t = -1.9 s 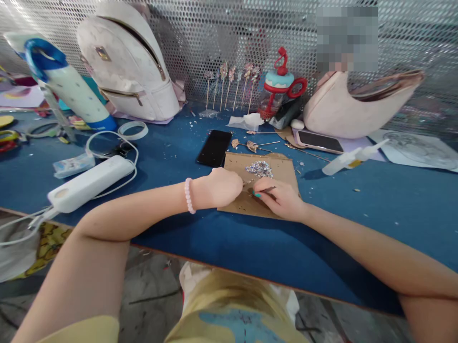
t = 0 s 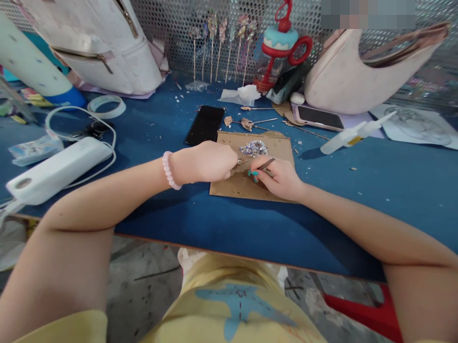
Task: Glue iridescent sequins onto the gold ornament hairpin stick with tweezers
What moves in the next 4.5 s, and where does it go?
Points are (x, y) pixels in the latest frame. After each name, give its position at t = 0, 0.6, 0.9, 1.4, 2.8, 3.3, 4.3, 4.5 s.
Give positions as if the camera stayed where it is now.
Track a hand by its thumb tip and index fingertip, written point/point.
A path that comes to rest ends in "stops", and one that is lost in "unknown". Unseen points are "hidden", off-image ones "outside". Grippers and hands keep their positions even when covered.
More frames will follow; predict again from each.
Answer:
gold ornament hairpin stick: (238, 164) (238, 173) stops
left hand: (225, 168)/(221, 171) (226, 178)/(221, 181) (226, 179)/(222, 181) (226, 179)/(221, 181) (226, 180)/(220, 181) (225, 179)/(220, 181) (225, 180)/(222, 181) (229, 181)/(223, 182)

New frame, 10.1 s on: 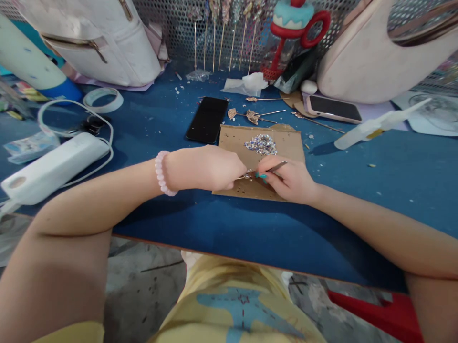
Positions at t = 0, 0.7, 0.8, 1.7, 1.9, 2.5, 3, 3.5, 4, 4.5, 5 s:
gold ornament hairpin stick: (243, 176) (242, 177) (241, 176) (238, 172) (238, 173) (240, 171) (234, 174) (228, 178) stops
metal tweezers: (270, 171) (276, 168) (280, 159) (288, 166) stops
white glue bottle: (351, 137) (351, 137) (351, 137) (351, 137) (354, 134) (304, 170) (266, 190) (285, 145) (275, 159) (261, 136) (258, 137)
left hand: (230, 179)/(226, 181) (229, 179)/(225, 181) (229, 180)/(224, 181) (229, 177)/(223, 181) (230, 178)/(223, 181) (235, 175)/(232, 175) (248, 183)/(252, 185) (244, 156)/(244, 161) (245, 172)/(251, 160) (261, 160)/(263, 157) (250, 148)/(254, 145)
right hand: (263, 171)/(259, 177) (267, 170)/(263, 175) (269, 164)/(265, 166) (393, 103)/(420, 97) (371, 133)/(385, 131) (306, 162)/(293, 161) (253, 207)/(249, 198) (281, 153)/(276, 142) (273, 166)/(273, 149) (240, 126)/(263, 120) (245, 126)/(259, 129)

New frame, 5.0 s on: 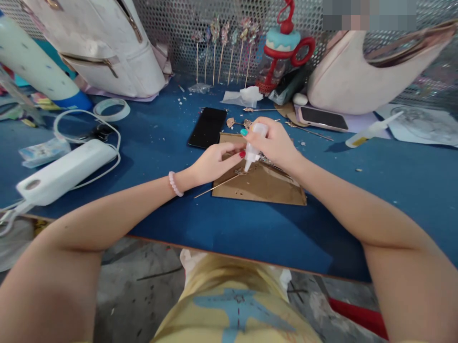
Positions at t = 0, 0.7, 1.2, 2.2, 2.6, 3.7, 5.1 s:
gold ornament hairpin stick: (228, 180) (228, 180) (228, 180) (228, 180) (228, 180) (238, 171) (239, 166)
white glue bottle: (255, 144) (253, 147) (253, 147) (251, 144) (254, 148) (257, 143) (263, 133)
left hand: (247, 153)/(251, 151) (255, 157)/(246, 162) (251, 157)/(243, 163) (254, 156)/(253, 161) (255, 161)/(257, 164) (237, 171)/(240, 167) (236, 166)/(249, 161)
right hand: (243, 134)/(255, 137) (240, 139)/(251, 139) (238, 141)/(248, 138) (240, 143)/(250, 135) (240, 149)/(257, 151) (245, 140)/(263, 146) (257, 120)/(263, 134)

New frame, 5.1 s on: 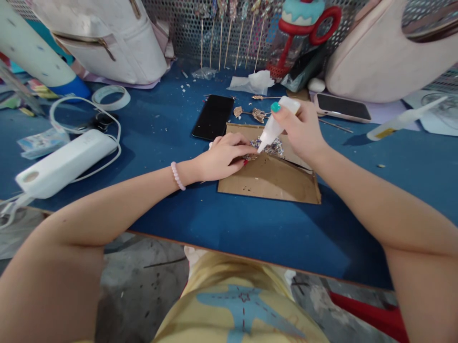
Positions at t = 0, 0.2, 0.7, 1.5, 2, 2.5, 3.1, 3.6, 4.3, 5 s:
gold ornament hairpin stick: (248, 160) (248, 159) (248, 157) (251, 155) (243, 157) (230, 163) stops
white glue bottle: (278, 122) (283, 116) (286, 113) (282, 120) (274, 125) (273, 125) (269, 127) (267, 128) (266, 128) (263, 124)
left hand: (243, 160)/(257, 154) (243, 160)/(258, 156) (241, 156)/(256, 151) (239, 156)/(252, 158) (241, 148)/(246, 147) (252, 140)/(266, 132) (265, 135)/(266, 130) (265, 136)/(265, 128) (264, 134)/(262, 125) (263, 138)/(259, 123)
right hand: (271, 106)/(276, 124) (278, 99)/(281, 118) (285, 94)/(283, 116) (279, 101)/(278, 120) (272, 106)/(277, 128) (264, 110)/(278, 128) (260, 113)/(274, 130) (254, 117)/(268, 132) (251, 117)/(269, 131) (251, 127)/(273, 134)

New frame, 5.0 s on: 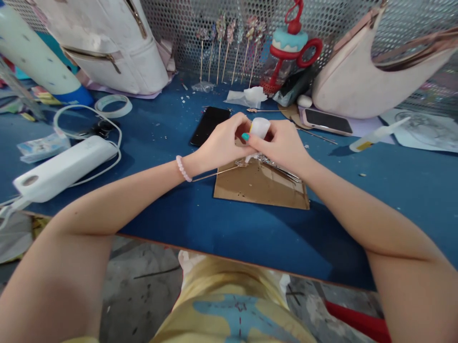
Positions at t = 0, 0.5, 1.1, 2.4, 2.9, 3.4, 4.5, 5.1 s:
white glue bottle: (256, 136) (258, 140) (256, 140) (278, 108) (276, 110) (276, 111) hidden (278, 109)
left hand: (256, 148)/(252, 135) (258, 151)/(259, 140) (257, 149)/(261, 137) (256, 131)/(250, 141) (251, 136)/(251, 136) (250, 134)/(251, 134) (250, 133)/(251, 134) (247, 136)/(248, 138)
right hand: (246, 138)/(266, 145) (252, 137)/(269, 143) (252, 137)/(264, 145) (285, 91)/(279, 121) (284, 87)/(279, 121) (286, 86)/(279, 118) unknown

